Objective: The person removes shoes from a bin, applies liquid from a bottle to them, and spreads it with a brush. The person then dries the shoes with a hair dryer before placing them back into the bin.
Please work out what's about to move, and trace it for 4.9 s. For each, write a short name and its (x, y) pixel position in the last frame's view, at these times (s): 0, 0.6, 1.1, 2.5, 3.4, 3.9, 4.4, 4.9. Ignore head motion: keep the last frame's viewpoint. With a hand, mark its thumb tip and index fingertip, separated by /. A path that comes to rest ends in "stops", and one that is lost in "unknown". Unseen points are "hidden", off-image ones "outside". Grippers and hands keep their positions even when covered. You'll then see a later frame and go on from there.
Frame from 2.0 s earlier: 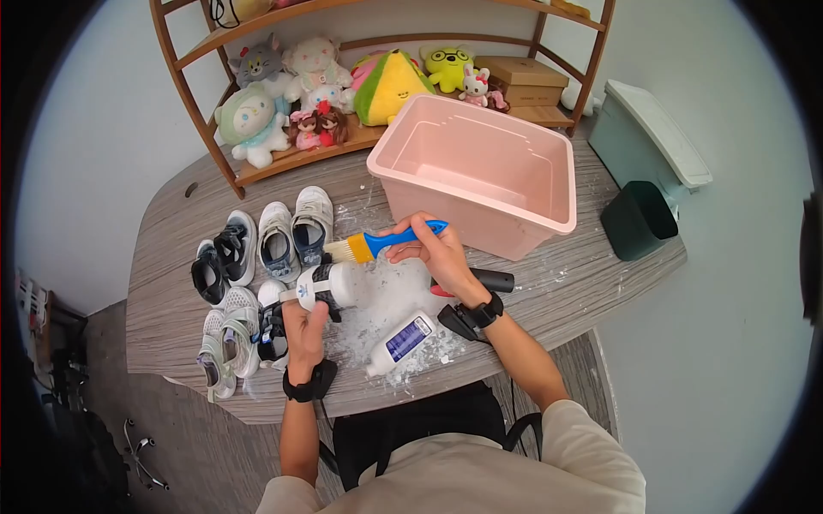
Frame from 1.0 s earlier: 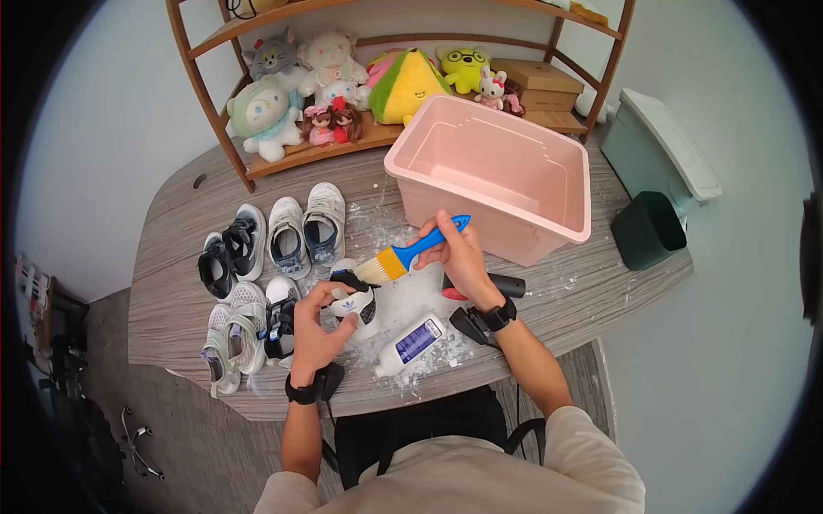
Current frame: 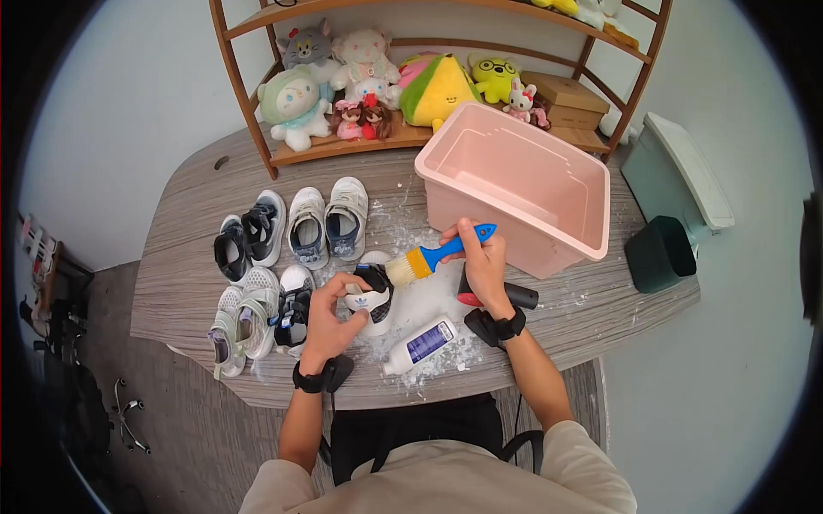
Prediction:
black and white child's sneaker: (372, 293) (375, 289) (373, 289) (379, 280) (376, 281) (385, 288) (391, 293) (392, 292)
blue-handled paintbrush: (435, 256) (434, 260) (437, 259) (415, 239) stops
white bottle with blue label: (422, 344) (422, 344) (422, 344) (422, 344) (431, 253) (432, 240) (437, 243) (431, 246)
left hand: (362, 312)/(366, 290) (364, 312)/(367, 288) (360, 311)/(357, 291) (363, 320)/(376, 307) (363, 318)/(369, 308) (365, 324)/(372, 318) (359, 319)/(372, 315) (356, 316)/(374, 310)
right hand: (463, 220)/(445, 236) (447, 229)/(437, 253) (471, 217)/(450, 243) (427, 332)/(416, 307) (424, 261)/(435, 231) (430, 243)/(450, 210) (444, 239)/(455, 208) (425, 264)/(431, 230)

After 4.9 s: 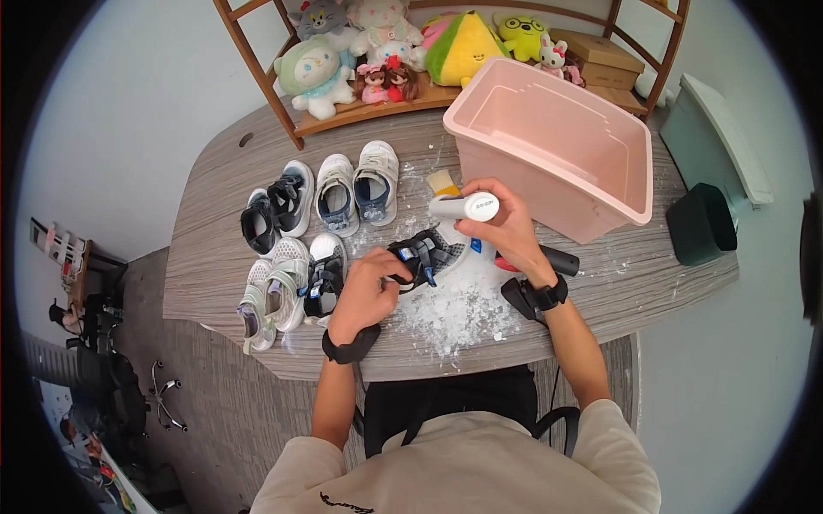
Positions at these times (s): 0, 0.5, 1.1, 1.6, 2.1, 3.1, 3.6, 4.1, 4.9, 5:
white bottle with blue label: (464, 207) (477, 207) (470, 211) (472, 212) (468, 218) (472, 211) (484, 203) (483, 205) (477, 207) (476, 210)
left hand: (387, 283)/(406, 277) (410, 289)/(407, 279) (408, 288)/(402, 277) (409, 287)/(401, 276) (409, 287)/(402, 276) (410, 286)/(402, 276) (411, 280)/(401, 273) (412, 278)/(400, 274) (399, 252)/(390, 263) (399, 252)/(390, 263)
right hand: (458, 226)/(463, 190) (471, 206)/(488, 189) (460, 217)/(468, 186) (460, 222)/(468, 203) (457, 230)/(461, 208) (461, 222)/(468, 203) (470, 215)/(478, 199) (469, 218)/(476, 203) (465, 217)/(467, 194) (464, 220)/(464, 197)

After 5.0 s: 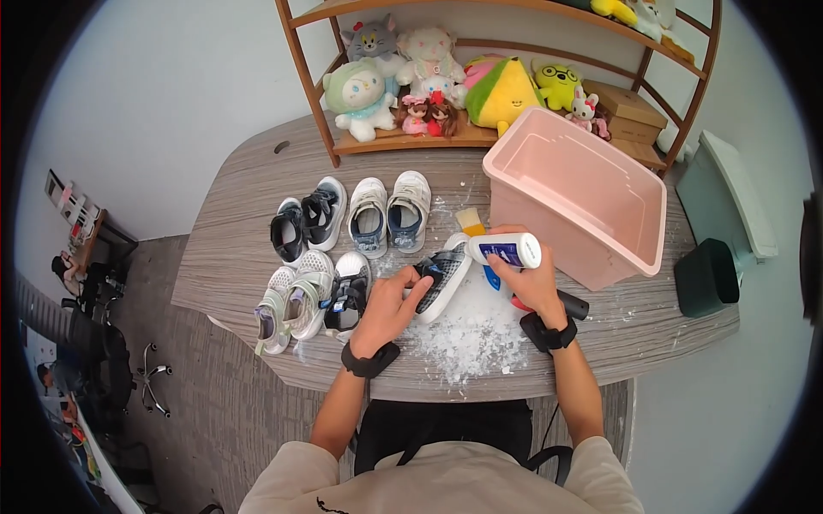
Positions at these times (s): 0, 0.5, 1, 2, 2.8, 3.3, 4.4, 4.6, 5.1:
black and white child's sneaker: (441, 276) (436, 270) (435, 272) (438, 272) (459, 296) (460, 297) (448, 319) stops
white bottle with blue label: (504, 249) (483, 276) (489, 271) (472, 293) (510, 246) (501, 258) (487, 260) (486, 263) (496, 271)
left hand: (428, 279)/(417, 289) (424, 275)/(415, 285) (430, 280)/(416, 291) (429, 279)/(419, 291) (421, 319)/(431, 313) (437, 301)/(438, 277) (452, 308)/(425, 309) (451, 307)/(432, 298) (442, 307)/(426, 286)
right hand: (491, 258)/(494, 237) (474, 287)/(471, 264) (476, 288)/(471, 265) (464, 310)/(455, 283) (496, 248)/(503, 243) (488, 262)/(495, 253) (476, 276)/(474, 250) (476, 279)/(473, 253) (486, 292)/(481, 267)

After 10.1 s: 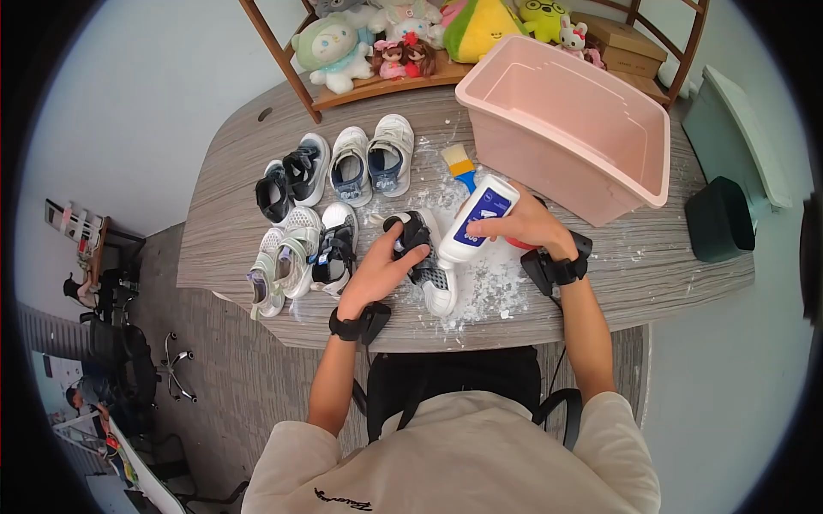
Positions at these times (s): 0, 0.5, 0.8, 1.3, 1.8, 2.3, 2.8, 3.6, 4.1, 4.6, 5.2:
black and white child's sneaker: (427, 262) (427, 261) (426, 262) (425, 262) (427, 261) (430, 261) (430, 239) (439, 244) (435, 252) (428, 263) (412, 272)
white bottle with blue label: (480, 217) (468, 198) (472, 202) (474, 205) (459, 203) (477, 219) (485, 194) (486, 181) (455, 206) (456, 220) (456, 220)
black and red hair dryer: (562, 238) (562, 238) (562, 238) (562, 238) (562, 238) (562, 238) (562, 238) (562, 238) (562, 238) (562, 238) (508, 213)
left hand: (427, 248)/(409, 230) (428, 249)/(414, 234) (425, 248)/(408, 228) (424, 249)/(410, 231) (425, 248)/(411, 232) (429, 247)/(413, 232) (432, 248)/(424, 227) (410, 263)/(430, 261) (417, 293)/(424, 296) (409, 309)/(415, 308) (389, 287)/(398, 284)
right hand: (469, 230)/(472, 215) (456, 217)/(454, 190) (460, 221)/(462, 204) (460, 224)/(461, 203) (457, 226)/(448, 194) (465, 215)/(467, 207) (475, 192)/(477, 192) (477, 184)/(477, 182) (464, 225)/(449, 200) (497, 205)/(491, 184) (533, 234)/(538, 207)

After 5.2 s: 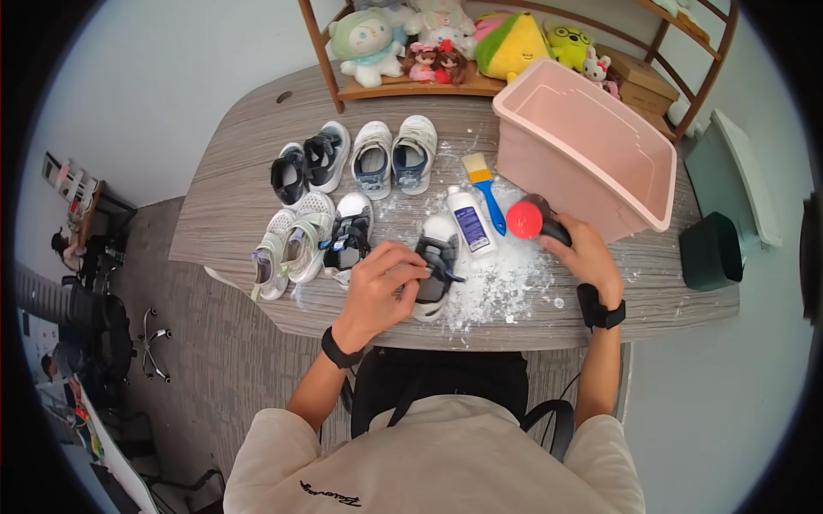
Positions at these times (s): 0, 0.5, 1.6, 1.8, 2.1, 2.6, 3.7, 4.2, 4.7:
black and white child's sneaker: (435, 266) (437, 268) (450, 206) (449, 179) (448, 152) (441, 159) (435, 144) (437, 151) (468, 177)
black and red hair dryer: (536, 220) (498, 199) (519, 159) (513, 149) (505, 147) (495, 157) (494, 159) (509, 157) (530, 156)
left hand: (410, 279)/(420, 276) (415, 266)/(438, 237) (444, 186)/(454, 172) (428, 171)/(437, 151) (422, 150)/(428, 127) (402, 154)/(418, 133) (407, 153)/(407, 134) (415, 155)/(408, 139) (456, 171)/(451, 160)
right hand: (546, 245)/(552, 221) (495, 197)/(493, 221) (517, 183)/(503, 200) (522, 179)/(502, 194) (525, 181)/(497, 191) (513, 195)/(489, 207) (510, 193)/(488, 204) (512, 190)/(489, 194) (476, 223)/(504, 170)

